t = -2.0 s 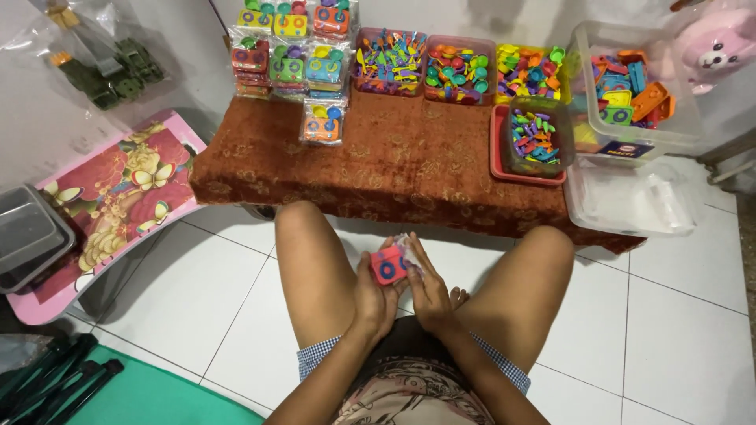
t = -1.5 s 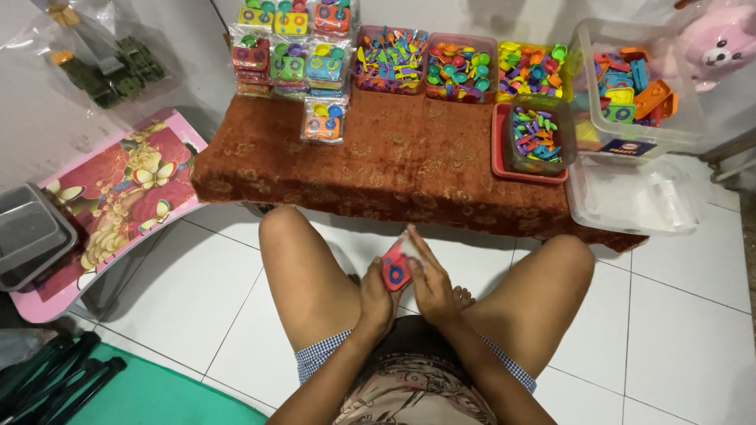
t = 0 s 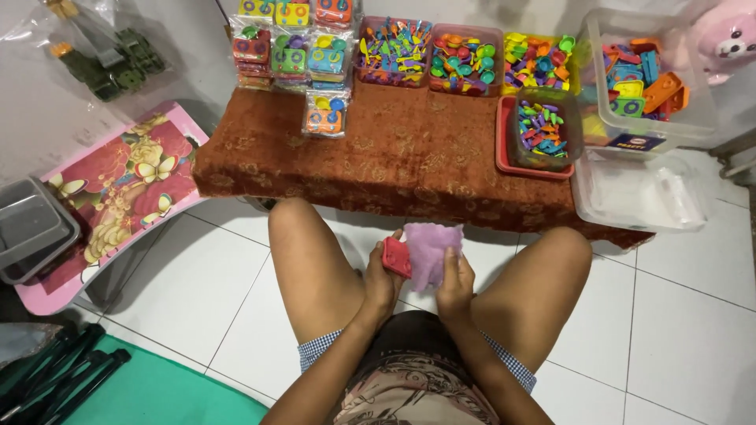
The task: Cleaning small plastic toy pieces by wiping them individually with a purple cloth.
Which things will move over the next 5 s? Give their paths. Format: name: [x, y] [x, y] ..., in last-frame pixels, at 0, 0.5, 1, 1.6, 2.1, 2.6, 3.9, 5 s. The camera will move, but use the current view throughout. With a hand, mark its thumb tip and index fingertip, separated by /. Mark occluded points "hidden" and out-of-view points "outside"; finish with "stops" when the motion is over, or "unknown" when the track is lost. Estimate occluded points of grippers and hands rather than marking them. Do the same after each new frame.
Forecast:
pink toy stove: [397, 256] [393, 259] [386, 243] [381, 241] [380, 253] [397, 235] [432, 138] [439, 150]
purple cloth with white backing: [431, 253] [408, 265] [403, 266] [402, 255] [400, 248] [448, 237] [468, 153] [418, 131]
left hand: [380, 240]/[399, 233] [388, 242]/[408, 250] [382, 232]/[397, 241] [374, 236]/[394, 230] [365, 247]/[385, 231] [369, 220]/[396, 210] [413, 129]/[446, 134] [371, 111]/[417, 107]
right hand: [447, 243]/[428, 265] [419, 263]/[412, 250] [414, 269]/[405, 258] [401, 273]/[396, 264] [400, 276]/[397, 273] [473, 241]/[450, 248] [516, 144]/[495, 141] [471, 86]/[470, 82]

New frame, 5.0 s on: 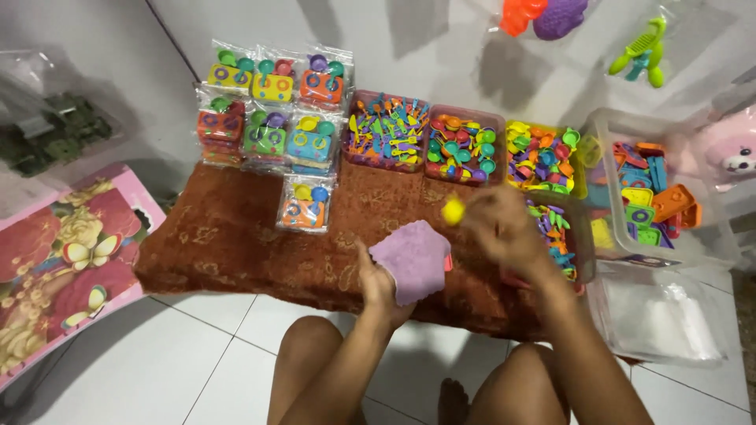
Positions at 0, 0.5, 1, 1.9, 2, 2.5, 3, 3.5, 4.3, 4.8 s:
purple cloth with white backing: [412, 261] [426, 322] [408, 421] [422, 411] [425, 422] outside outside outside outside [432, 421]
small yellow toy pot: [452, 211] [421, 326] hidden hidden hidden hidden hidden hidden hidden hidden
left hand: [358, 237]/[411, 230] [359, 295]/[409, 295] [392, 408]/[413, 398] outside/[414, 424] outside outside outside outside outside outside/[397, 393]
right hand: [475, 216]/[473, 211] [453, 342]/[452, 326] outside outside/[421, 405] outside/[421, 409] outside outside outside/[438, 408] outside/[427, 410] outside/[444, 397]

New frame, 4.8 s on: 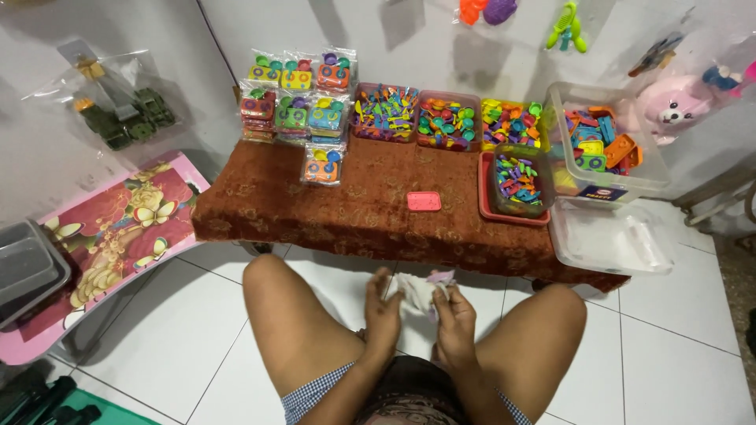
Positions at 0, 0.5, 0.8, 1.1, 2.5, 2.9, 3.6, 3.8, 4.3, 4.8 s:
purple cloth with white backing: [423, 292] [427, 289] [429, 294] [422, 320] [410, 298] [411, 297] [428, 306] stops
small yellow toy pot: hidden hidden [415, 292] [415, 296] hidden [396, 297] [412, 296] stops
left hand: [405, 295]/[396, 274] [410, 300]/[417, 282] [414, 301]/[418, 287] [415, 304]/[423, 289] [394, 284]/[400, 308] [392, 290]/[399, 283] [410, 315]/[414, 291] [414, 321]/[418, 295] [413, 320]/[418, 287] [409, 320]/[410, 296]
right hand: [438, 298]/[432, 278] [419, 311]/[418, 295] [422, 315]/[418, 295] [428, 311]/[417, 298] [425, 326]/[406, 301] [425, 319]/[406, 302] [424, 311]/[427, 302] [426, 306]/[428, 295] [427, 309]/[429, 293] [422, 319]/[424, 296]

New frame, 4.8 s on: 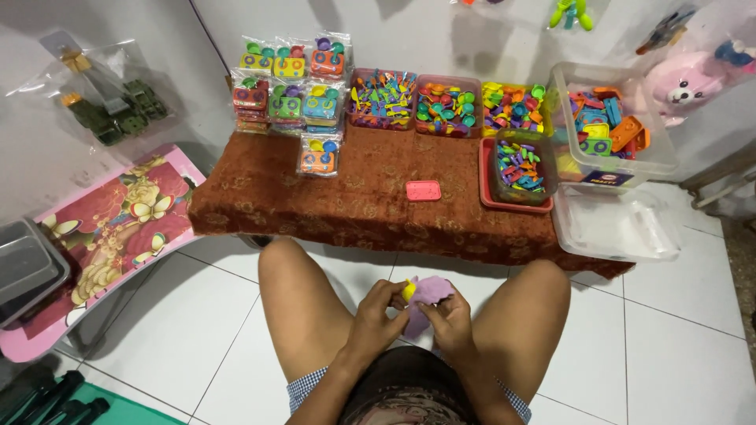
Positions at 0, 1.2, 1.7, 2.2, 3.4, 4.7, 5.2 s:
purple cloth with white backing: [426, 299] [418, 281] [423, 289] [428, 283] [427, 282] [428, 307] [430, 282]
right hand: [422, 308]/[424, 285] [428, 300]/[435, 268] unknown

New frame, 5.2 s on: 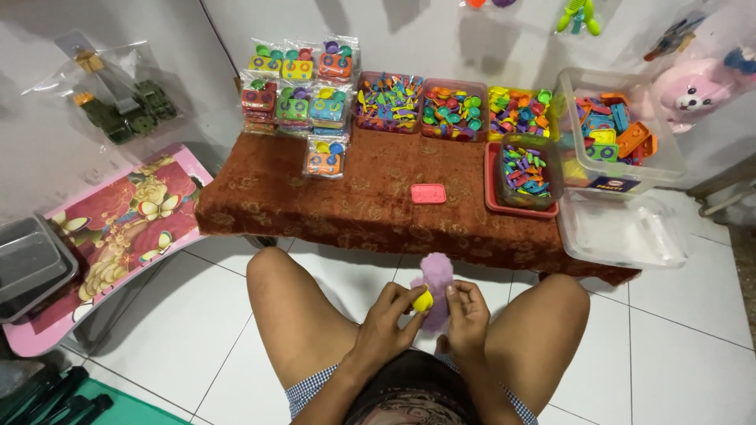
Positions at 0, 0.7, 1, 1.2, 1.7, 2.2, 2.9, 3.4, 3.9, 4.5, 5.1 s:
purple cloth with white backing: [435, 287] [428, 315] [428, 301] [452, 282] [486, 228] [438, 166] [388, 128] [386, 109] [404, 118] [420, 128] [429, 134]
small yellow toy pot: [423, 301] [419, 300] [404, 286] [390, 247] [393, 193] hidden hidden hidden hidden [399, 179] [399, 179]
small teal toy pan: hidden hidden hidden hidden hidden hidden hidden hidden [438, 108] [432, 141] hidden
left hand: [422, 314]/[425, 289] [419, 313]/[418, 288] [411, 301]/[406, 281] [398, 260]/[386, 231] [410, 203]/[396, 197] [423, 141]/[435, 147] [380, 117]/[383, 129] [374, 92]/[385, 106] [366, 107]/[397, 101] [419, 145]/[426, 135] [434, 141]/[434, 134]
right hand: [447, 294]/[444, 287] [440, 296]/[432, 292] [449, 290]/[435, 288] [476, 271]/[464, 266] [510, 222]/[499, 210] [455, 134]/[461, 124] [451, 116]/[450, 118] [450, 116]/[449, 119] [456, 119]/[455, 119] [442, 154]/[438, 153] [447, 139]/[446, 139]

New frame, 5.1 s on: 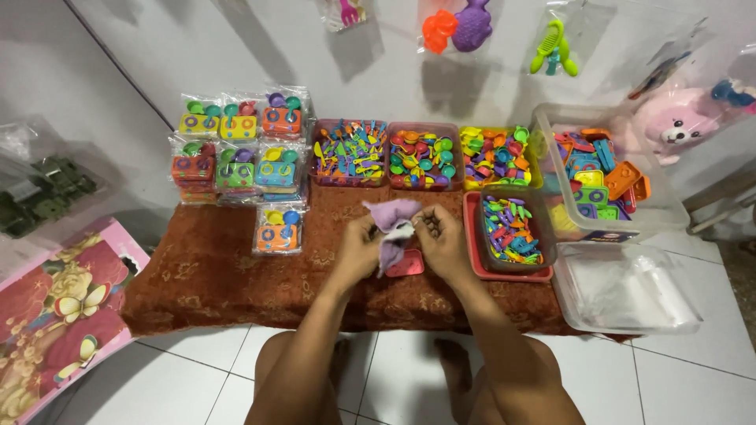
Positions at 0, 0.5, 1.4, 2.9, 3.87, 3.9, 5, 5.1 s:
purple cloth with white backing: [392, 228] [383, 214] [398, 250] [370, 212] [374, 216] [374, 216] [380, 212] [384, 215]
small teal toy pan: hidden hidden [410, 225] [381, 196] hidden hidden hidden [386, 206]
left hand: [399, 236]/[398, 227] [384, 217]/[384, 210] [400, 234]/[398, 222] [363, 211]/[363, 207] [377, 220]/[380, 211] [377, 220]/[379, 210] [382, 212]/[381, 215] [383, 216]/[383, 223]
right hand: [415, 224]/[413, 223] [403, 233]/[398, 230] [416, 220]/[415, 219] [405, 264]/[403, 252] [393, 239]/[393, 237] [396, 237]/[395, 234] [403, 229]/[402, 229] [402, 228]/[401, 230]

